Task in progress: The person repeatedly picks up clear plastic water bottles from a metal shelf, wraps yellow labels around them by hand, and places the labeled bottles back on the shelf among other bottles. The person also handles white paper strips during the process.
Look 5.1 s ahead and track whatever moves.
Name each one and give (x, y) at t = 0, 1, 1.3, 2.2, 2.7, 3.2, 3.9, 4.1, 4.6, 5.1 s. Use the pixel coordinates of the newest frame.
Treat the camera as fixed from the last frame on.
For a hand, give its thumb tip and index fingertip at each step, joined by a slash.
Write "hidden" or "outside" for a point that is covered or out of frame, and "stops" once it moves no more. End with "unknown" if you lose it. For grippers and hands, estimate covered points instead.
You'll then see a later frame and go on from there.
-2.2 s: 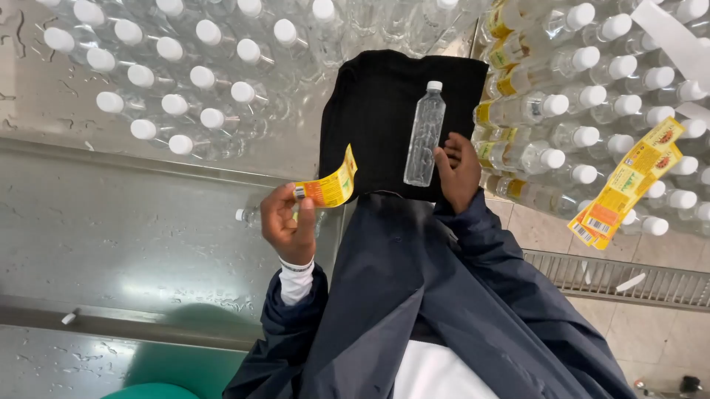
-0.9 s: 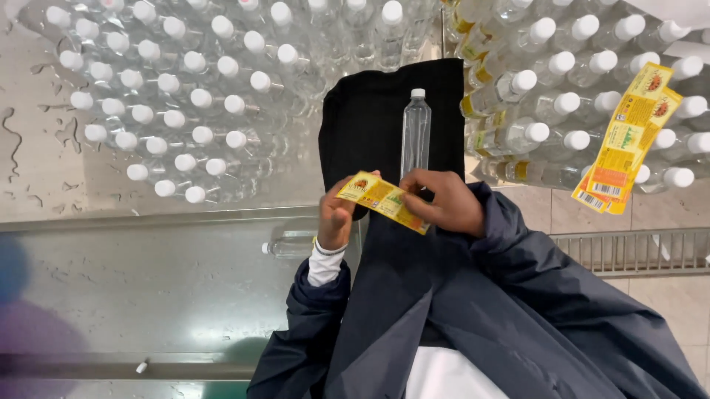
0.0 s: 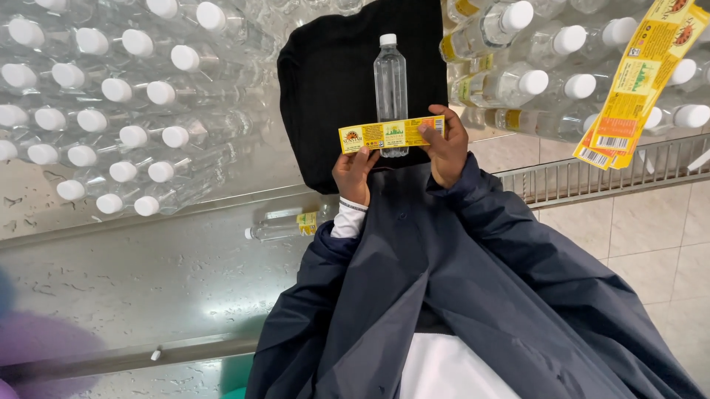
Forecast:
clear water bottle with white cap: (392, 94) (392, 94) (392, 94) (392, 94) (389, 93) (368, 133) (333, 165) (334, 165) (397, 209) (392, 188)
yellow bottle label: (392, 134) (393, 134) (393, 134) (397, 134) (373, 132) (310, 143) (372, 188) (390, 157) (426, 219) (442, 197)
left hand: (367, 145)/(364, 146) (368, 146)/(363, 147) (369, 146)/(363, 147) (378, 144)/(373, 148) (361, 143)/(361, 146) (380, 177)/(327, 155) (355, 157)/(308, 136) (304, 147)/(281, 137) (423, 242)/(421, 196) (377, 217)/(365, 165)
right hand: (422, 126)/(432, 109) (423, 126)/(434, 109) (423, 126)/(435, 109) (434, 124)/(452, 111) (374, 98)/(398, 77) (347, 153)/(358, 128) (346, 201)/(353, 155) (363, 220)/(361, 188) (389, 224)/(401, 187) (422, 214)/(451, 172)

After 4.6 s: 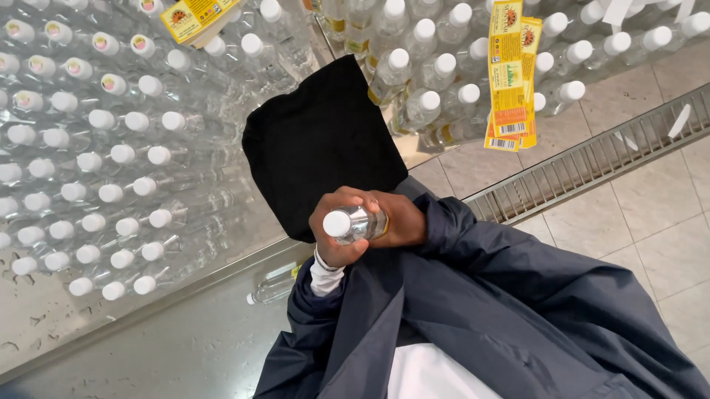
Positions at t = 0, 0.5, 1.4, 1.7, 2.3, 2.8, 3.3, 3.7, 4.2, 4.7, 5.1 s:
clear water bottle with white cap: (355, 224) (343, 206) (417, 181) (455, 151) hidden hidden hidden hidden hidden hidden hidden
yellow bottle label: (379, 225) (386, 202) hidden hidden hidden hidden hidden hidden hidden hidden hidden
water bottle with yellow label: (274, 286) (274, 286) (274, 286) (274, 286) (274, 286) (274, 286) (274, 286) (274, 286) (285, 284) (273, 292) (240, 309)
left hand: (373, 241)/(359, 203) (325, 228)/(305, 188) (446, 184)/(422, 156) (473, 152)/(470, 130) (311, 165)/(275, 155) (300, 168)/(260, 158) (301, 270)/(299, 267) (372, 305)/(372, 314) (290, 298)/(273, 276) (283, 295)/(283, 278) (198, 284)/(158, 302)
right hand: (357, 241)/(358, 207) (381, 224)/(394, 182) (422, 193)/(433, 166) (436, 171)/(440, 158) (374, 176)/(379, 171) (325, 187)/(319, 158) (324, 184)/(319, 155) (321, 185)/(317, 155) (322, 186)/(322, 157) (326, 193)/(322, 166) (325, 191)/(320, 165)

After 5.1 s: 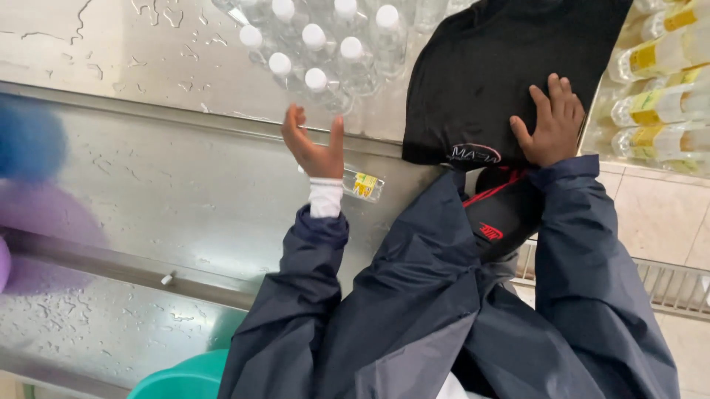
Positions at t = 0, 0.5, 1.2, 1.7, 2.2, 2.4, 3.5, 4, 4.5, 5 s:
clear water bottle with white cap: (327, 93) (362, 146) (502, 201) (566, 84) (543, 69) (500, 56) (535, 81) stops
yellow bottle label: outside outside outside outside outside outside outside outside (512, 160) (472, 161)
left hand: (339, 119)/(295, 109) (381, 149)/(342, 134) (439, 149)/(459, 106) (441, 152)/(458, 107) (431, 160)/(433, 116) (448, 193)/(444, 166) (467, 267)/(485, 230) (460, 258)/(469, 236) (520, 210)/(517, 206) (495, 218)/(494, 213)
right hand: (513, 118)/(533, 87) (464, 171)/(498, 137) (471, 203)/(497, 180) (548, 77)/(575, 77) (480, 95)/(537, 71) (433, 99)/(454, 70) (642, 129)/(652, 122) outside (550, 207)/(544, 191) (491, 225)/(513, 210)

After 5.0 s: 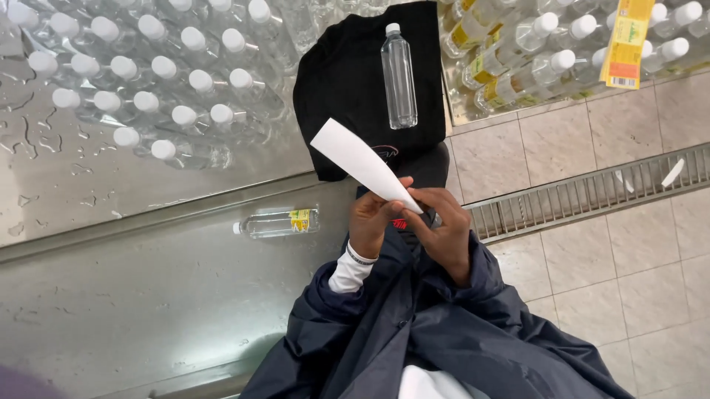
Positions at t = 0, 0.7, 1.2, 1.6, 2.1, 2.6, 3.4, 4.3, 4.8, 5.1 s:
yellow bottle label: (364, 163) (403, 187) (421, 176) (415, 173) (425, 171) (426, 170) (379, 161) (409, 175) (409, 154) (411, 108)
left hand: (404, 201)/(401, 197) (366, 197)/(368, 196) (411, 224)/(384, 183) (416, 230)/(406, 214) (415, 231)/(412, 223) (404, 221)/(400, 217) (360, 209)/(358, 194) (411, 198)/(397, 172) (389, 160)/(383, 154) (387, 117)/(380, 116)
right hand: (401, 208)/(411, 189) (549, 159)/(542, 160) (408, 204)/(415, 208) (428, 204)/(436, 204) (419, 210)/(410, 214) (430, 208)/(419, 201) (507, 95)/(518, 60) (422, 177)/(412, 157) (446, 155)/(451, 152) (440, 95)/(443, 94)

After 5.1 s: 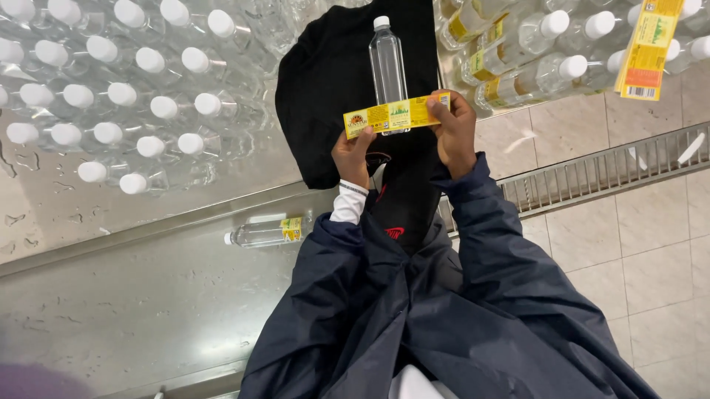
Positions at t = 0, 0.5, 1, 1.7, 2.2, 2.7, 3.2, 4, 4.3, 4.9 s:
clear water bottle with white cap: (388, 73) (388, 73) (388, 73) (386, 70) (411, 103) (404, 197) (348, 185) (395, 223) (409, 122) outside
yellow bottle label: (397, 115) (393, 106) (391, 107) (379, 109) (366, 136) (395, 246) (404, 185) (420, 252) (434, 150) hidden
left hand: (372, 125)/(365, 123) (368, 116)/(363, 113) (368, 116)/(364, 114) (365, 116)/(362, 113) (397, 172)/(390, 148) (403, 242)/(408, 197) (331, 174)/(317, 166) (387, 266)/(410, 180) (431, 152)/(415, 106) outside
right hand: (429, 98)/(433, 95) (425, 88)/(428, 85) (423, 90)/(427, 85) (364, 62)/(407, 23) (390, 96)/(451, 76) (396, 235)/(420, 175) (368, 242)/(379, 214) (393, 264)/(395, 229) (421, 157)/(425, 120) (473, 207)/(475, 196)

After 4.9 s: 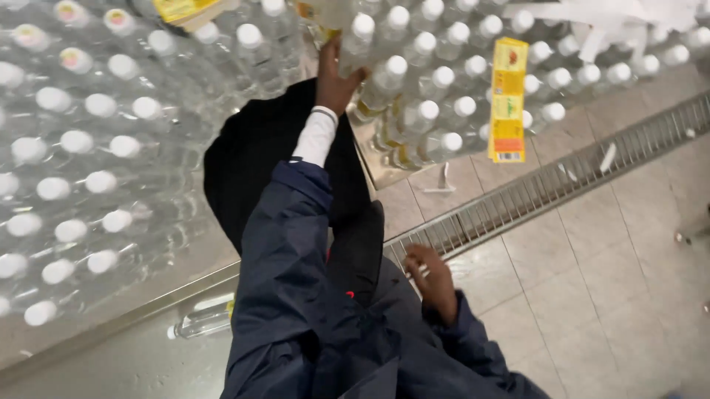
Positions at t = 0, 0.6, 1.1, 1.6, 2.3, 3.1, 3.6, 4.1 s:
yellow bottle label: (508, 102) (518, 97) (380, 212) (313, 252) (309, 254) (321, 264) (357, 286) (326, 303)
left hand: (368, 68)/(340, 32) (316, 229)/(304, 211) (393, 283)/(391, 262) (345, 298)/(349, 296) (333, 312)/(342, 304) (356, 342)/(339, 299) (353, 333)/(347, 310) (343, 324)/(347, 315)
right hand: (408, 262)/(409, 250) (498, 155)/(510, 151) (428, 261)/(433, 252) (355, 309)/(376, 274) (357, 313)/(357, 304) (357, 312)/(358, 306) (366, 304)/(367, 292) (363, 306)/(356, 301)

